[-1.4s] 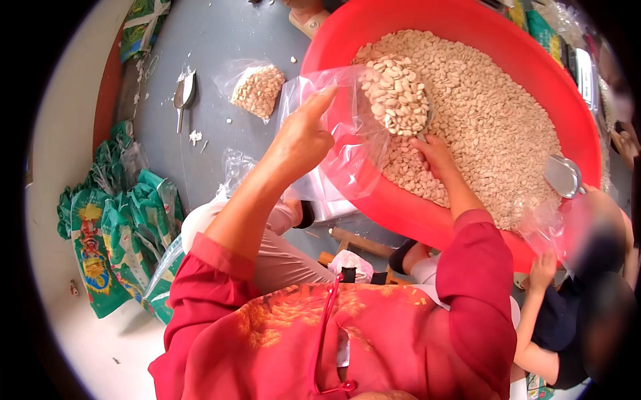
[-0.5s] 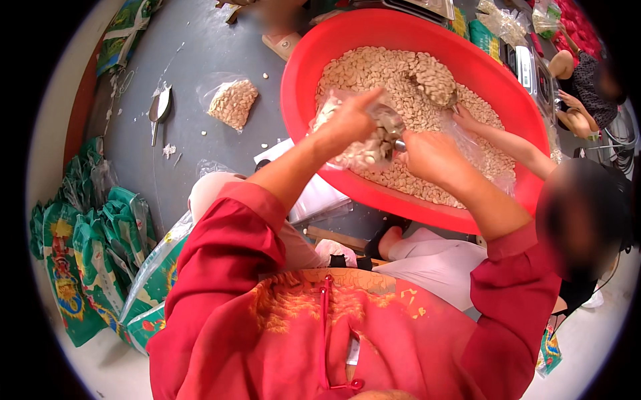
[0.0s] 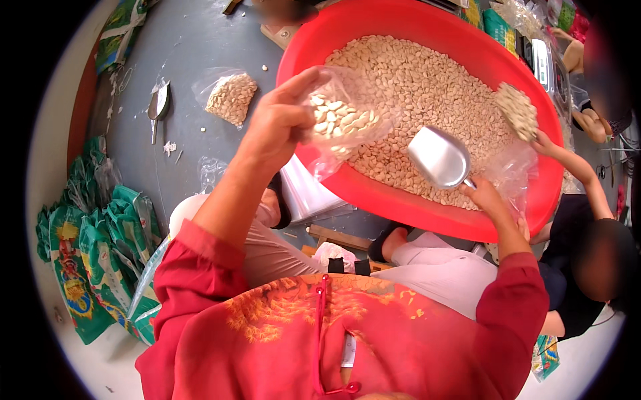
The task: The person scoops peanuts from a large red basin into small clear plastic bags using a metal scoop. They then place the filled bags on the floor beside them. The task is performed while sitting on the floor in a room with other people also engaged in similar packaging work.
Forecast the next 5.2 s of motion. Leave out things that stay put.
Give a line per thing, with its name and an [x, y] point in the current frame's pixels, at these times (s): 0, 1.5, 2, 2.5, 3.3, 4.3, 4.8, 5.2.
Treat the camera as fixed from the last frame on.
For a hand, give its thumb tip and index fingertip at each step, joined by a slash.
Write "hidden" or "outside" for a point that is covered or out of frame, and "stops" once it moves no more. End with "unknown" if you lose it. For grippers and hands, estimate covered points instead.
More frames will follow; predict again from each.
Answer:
metal scoop: [441, 158] [403, 142] [400, 129] [435, 111] [434, 126] [412, 164] [409, 167] [401, 202]
small clear plastic bag: [343, 118] [352, 142] [331, 134] [236, 75] [261, 98] stops
small clear plastic bag: hidden hidden hidden hidden hidden [275, 138] [292, 118] [319, 100]
left hand: [309, 119]/[320, 72] [346, 139]/[351, 101] [327, 123]/[330, 82] [208, 60]/[201, 22] [314, 160]/[312, 157] [258, 132]/[257, 127] [261, 89]/[267, 84] [299, 98]/[304, 94]
right hand: [464, 187]/[471, 186] [450, 165]/[464, 178] [465, 160]/[480, 150] [465, 166]/[464, 173] [461, 177]/[463, 182] [442, 189]/[452, 183] [419, 177]/[422, 175] [370, 137]/[363, 131]

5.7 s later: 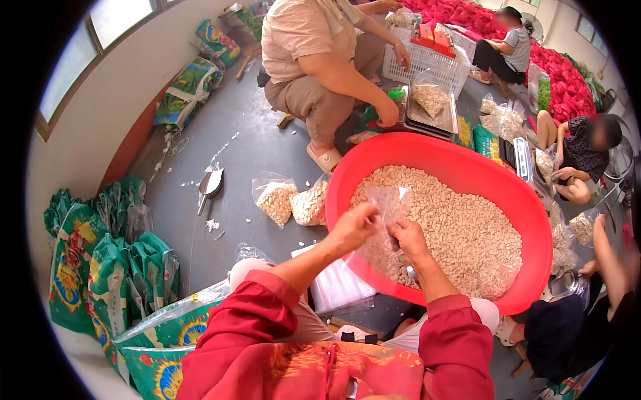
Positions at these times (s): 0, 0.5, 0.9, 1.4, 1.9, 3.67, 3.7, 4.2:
metal scoop: [411, 270] [411, 270] [411, 270] [411, 270] [416, 267] [429, 227] [426, 231] [391, 228]
small clear plastic bag: [381, 228] [395, 248] [392, 245] [388, 250] [373, 249] [358, 224] [362, 225] [380, 231]
left hand: [379, 227]/[377, 215] [371, 228]/[383, 206] [391, 237]/[390, 220] [364, 232]/[382, 221] [353, 223]/[368, 213] [374, 222]/[385, 197] [377, 224]/[389, 199] [394, 240]/[406, 212]
right hand: [387, 223]/[386, 232] [410, 212]/[404, 221] [398, 223]/[390, 227] [423, 216]/[420, 226] [419, 289]/[426, 289] [452, 264]/[456, 270] [452, 268]/[456, 274] [419, 254]/[423, 254]

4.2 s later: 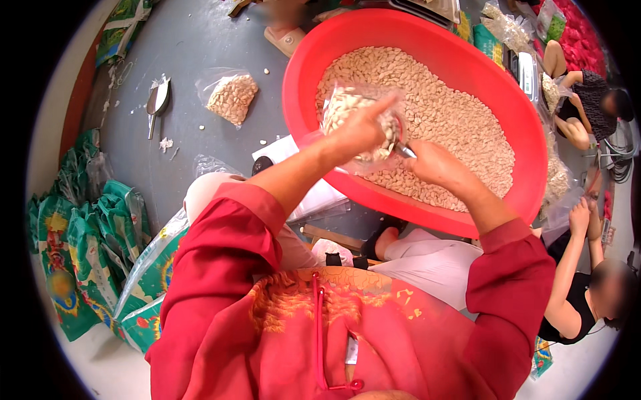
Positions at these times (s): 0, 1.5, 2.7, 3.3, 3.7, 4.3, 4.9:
metal scoop: [373, 130] [404, 98] [399, 118] [442, 118] [428, 100] [421, 115] [414, 125]
small clear plastic bag: [356, 128] [350, 132] [353, 121] [321, 69] [253, 73] [265, 94] [265, 94]
left hand: [375, 141]/[391, 104] [333, 135]/[336, 97] [352, 97]/[352, 59] [267, 43]/[270, 14] [226, 38]/[227, 19] [274, 129]/[273, 130] [307, 163]/[305, 164]
right hand: [408, 161]/[411, 161] [430, 140]/[434, 149] [457, 161]/[463, 153] [463, 177]/[463, 176] [460, 162]/[461, 160] [457, 173]/[462, 165] [456, 178]/[460, 165]

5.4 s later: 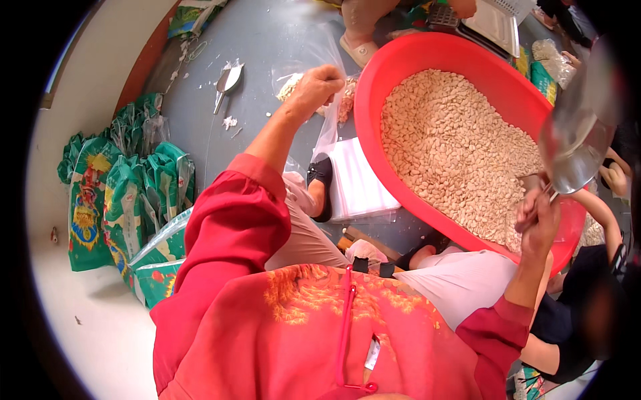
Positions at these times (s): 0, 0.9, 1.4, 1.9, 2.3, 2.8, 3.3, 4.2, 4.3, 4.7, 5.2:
metal scoop: [579, 130] [479, 86] [491, 88] [478, 89] [514, 110] [486, 130] [502, 146] [480, 203] [471, 204] [427, 137] [443, 124]
small clear plastic bag: [322, 95] [424, 115] [421, 118] [416, 147] [427, 142] [407, 155] [387, 116] [388, 121] [390, 120] [399, 116] [388, 117]
left hand: [341, 82]/[341, 86] [409, 126]/[406, 130] [410, 129]/[407, 131] [441, 156]/[448, 126] [400, 134]/[417, 138] [396, 114]/[402, 111] [358, 114]/[377, 92] [372, 105]/[380, 85] [372, 108]/[379, 86] [373, 113]/[376, 89] [391, 115]/[395, 92]
right hand: [538, 191]/[533, 174] [459, 125]/[444, 120] [456, 136]/[456, 127] [439, 128]/[440, 126] [471, 133]/[476, 132] [451, 154]/[454, 155] [495, 169]/[499, 172] [493, 227]/[493, 227] [482, 228]/[483, 229] [418, 154]/[419, 158] [453, 157]/[452, 162]

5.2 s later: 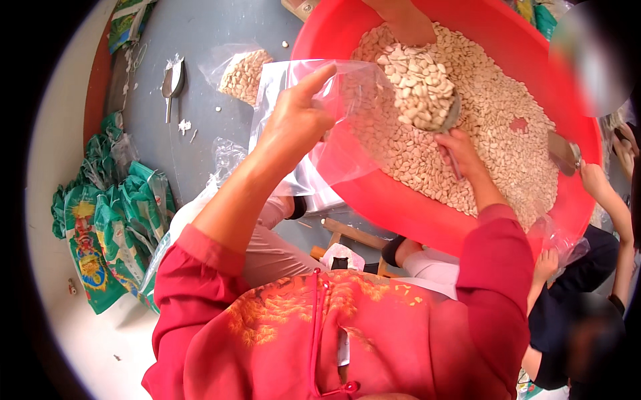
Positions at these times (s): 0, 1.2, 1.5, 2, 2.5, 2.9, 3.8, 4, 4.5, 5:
metal scoop: [422, 90] [482, 155] [440, 120] [416, 63] [463, 135] [402, 198] [490, 160] [477, 172] [461, 163] [461, 168]
small clear plastic bag: [325, 122] [370, 142] [374, 110] [372, 99] [376, 146] [392, 180] [332, 127] [267, 121] [236, 76] [268, 85]
left hand: [326, 120]/[333, 75] [325, 147]/[343, 89] [312, 178]/[326, 115] [323, 176]/[337, 112] [354, 145]/[363, 98] [385, 168]/[405, 120] [266, 111]/[275, 48] [178, 119]/[178, 50] [180, 75]/[177, 56] [340, 152]/[336, 150]
right hand: [437, 135]/[438, 140] [494, 202]/[498, 194] [446, 152]/[448, 157] [420, 99]/[423, 108] [498, 187]/[497, 190] [445, 200]/[458, 191] [506, 198]/[514, 196] [500, 204]/[506, 205] [491, 200]/[498, 202] [491, 213]/[495, 207]

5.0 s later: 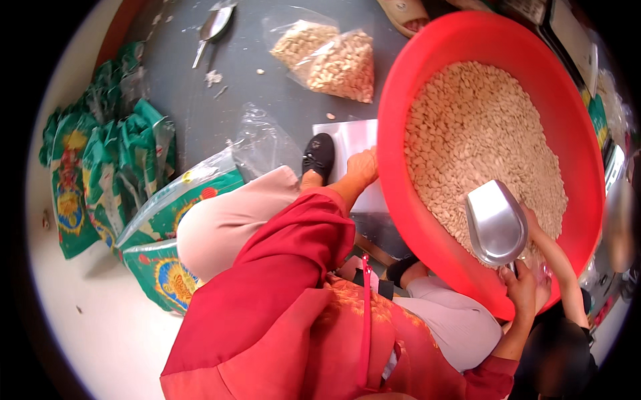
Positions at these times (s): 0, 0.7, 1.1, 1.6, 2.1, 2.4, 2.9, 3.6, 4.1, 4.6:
metal scoop: [496, 225] [494, 241] [494, 254] [482, 289] [482, 289] [482, 289] [482, 289] [482, 289] [488, 248] [492, 244]
small clear plastic bag: hidden [343, 119] [370, 149] [435, 220] [457, 194] [455, 198] [447, 184] [460, 204] [434, 162] [450, 182]
left hand: [380, 160]/[375, 156] [348, 127]/[347, 130] [394, 118]/[389, 124] [441, 221]/[432, 220] [448, 203]/[448, 191] [486, 237]/[476, 230] [472, 179]/[467, 191] [426, 209]/[447, 212] [433, 179]/[466, 160] [421, 181]/[468, 151]
right hand: [504, 270]/[508, 266] [500, 274]/[506, 270] [502, 261]/[504, 259] [496, 222]/[488, 208] [491, 229]/[480, 228] [466, 220]/[457, 220] [473, 204]/[486, 181] [502, 206]/[502, 200] [480, 250]/[484, 248] [491, 249]/[496, 247]

